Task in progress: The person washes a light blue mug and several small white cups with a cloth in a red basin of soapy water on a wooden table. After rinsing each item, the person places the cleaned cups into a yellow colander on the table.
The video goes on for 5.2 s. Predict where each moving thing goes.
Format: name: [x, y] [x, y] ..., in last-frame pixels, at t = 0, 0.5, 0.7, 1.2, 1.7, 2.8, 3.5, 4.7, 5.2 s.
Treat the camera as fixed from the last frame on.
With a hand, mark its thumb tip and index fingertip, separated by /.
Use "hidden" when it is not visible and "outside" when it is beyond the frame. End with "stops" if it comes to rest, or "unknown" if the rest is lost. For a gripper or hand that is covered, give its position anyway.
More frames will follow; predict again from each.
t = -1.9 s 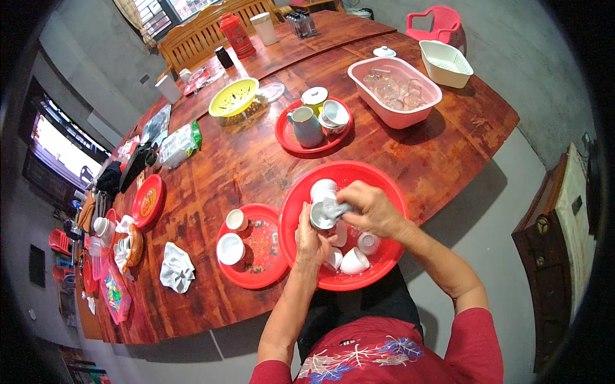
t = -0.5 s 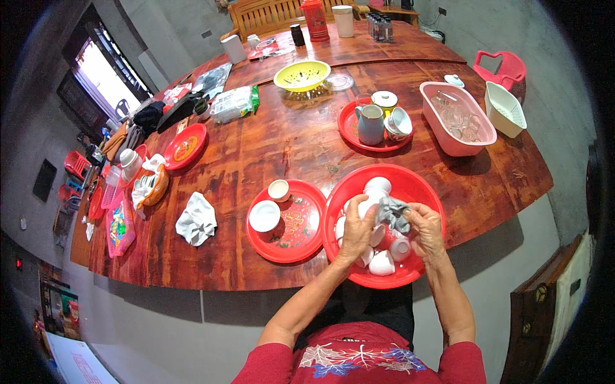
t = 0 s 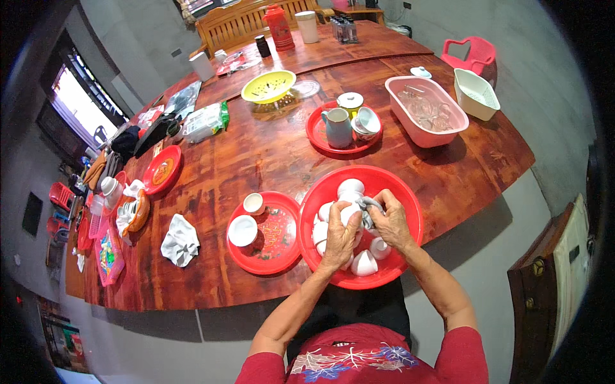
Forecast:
grey dishcloth: [369, 211] [372, 223] [366, 237] [373, 230] stops
yellow colander: [268, 87] [268, 87] [268, 87] [268, 87] [268, 86] [279, 155] [279, 155] [280, 156] [252, 205]
small white cup: [351, 215] [359, 233] [352, 234] [353, 246] hidden [298, 234] [241, 235] [243, 231] [219, 214]
white flared tea bowl: [243, 231] [243, 231] [243, 231] [243, 231] [243, 231] [243, 231] [246, 226] [246, 228] [222, 212]
cream patterned teacup: [254, 204] [254, 204] [254, 204] [254, 204] [254, 204] [254, 204] [253, 208] [274, 213] [274, 213]
left hand: [358, 214]/[353, 205] [365, 242]/[363, 220] [355, 245]/[354, 220] [357, 261]/[357, 230] [338, 252]/[338, 222] [312, 236]/[299, 215] [261, 233]/[233, 221] [256, 232]/[237, 218] [233, 218]/[214, 200]
right hand: [371, 206]/[375, 206] [375, 226]/[377, 220] [372, 246]/[374, 234] [293, 145]/[289, 139] [277, 111]/[269, 95] [304, 186]/[305, 182] [260, 211]/[251, 203] [284, 189]/[286, 185] [264, 251]/[267, 246]

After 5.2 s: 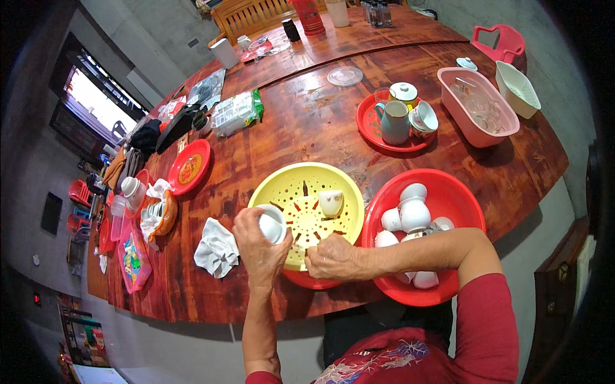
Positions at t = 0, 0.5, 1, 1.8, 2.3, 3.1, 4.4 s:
grey dishcloth: [436, 240] [436, 240] [431, 238] [451, 230] [436, 229] [423, 230] [432, 229]
yellow colander: [306, 213] [312, 242] stops
small white cup: [268, 227] [302, 239] [302, 246] stops
white flared tea bowl: [272, 224] [305, 238] [301, 244] [301, 253] stops
small white cup: [413, 244] [413, 244] [413, 244] [414, 235] [415, 230] hidden [412, 237]
left hand: [285, 230]/[262, 211] [310, 247]/[297, 228] [312, 249]/[287, 218] [442, 263]/[437, 248] [425, 232]/[417, 219] [414, 215]/[428, 212] [406, 224]/[423, 217]
right hand: [319, 264]/[322, 259] [328, 292]/[333, 287] [435, 244]/[435, 235] [465, 236]/[466, 229] [440, 248]/[440, 243] [427, 233]/[429, 216] [429, 232]/[431, 217]

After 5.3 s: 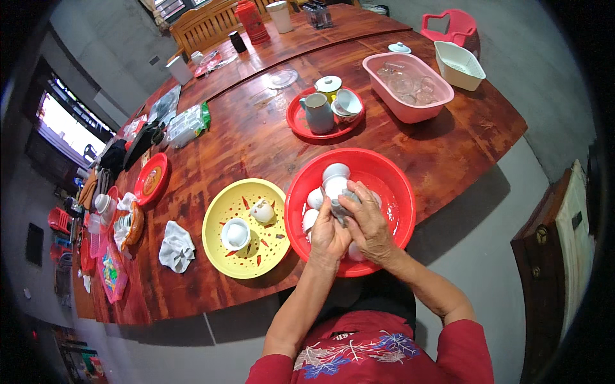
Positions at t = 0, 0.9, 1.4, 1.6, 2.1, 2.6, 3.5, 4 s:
grey dishcloth: [344, 204] [337, 213] [350, 202] [346, 201] [352, 193] [367, 206] [345, 195] [370, 200]
small white cup: hidden hidden [335, 203] [336, 210] [331, 203] [327, 210] [323, 205] [310, 217]
left hand: [325, 197]/[343, 186] [327, 194]/[346, 189] [324, 191]/[337, 187] [326, 194]/[340, 190] [337, 197]/[332, 191] [310, 197]/[328, 189] [327, 201]/[326, 192] [323, 227]/[302, 208]
right hand: [351, 219]/[344, 199] [349, 214]/[344, 197] [353, 205]/[347, 196] [349, 210]/[349, 196] [347, 199]/[345, 191] [376, 222]/[377, 217] [350, 203]/[343, 190] [378, 206]/[373, 193]

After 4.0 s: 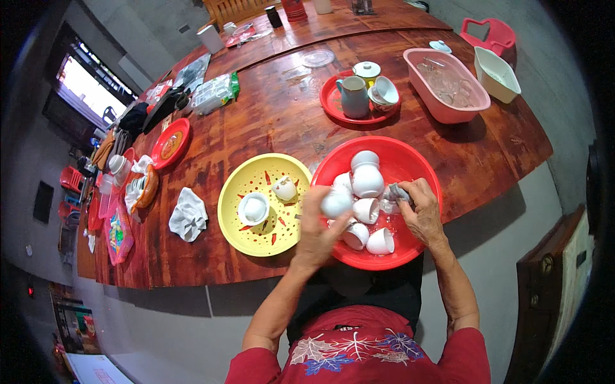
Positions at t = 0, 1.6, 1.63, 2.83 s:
small white cup: [336, 203] [279, 219] stops
small white cup: [366, 210] [368, 196] [369, 196] [373, 199]
left hand: [346, 214]/[329, 191] [374, 212]/[368, 203] [376, 210]/[371, 202] [359, 187]/[369, 182]
right hand: [404, 201]/[401, 187] [399, 208]/[399, 190] [397, 210]/[397, 190] [394, 213]/[395, 208]

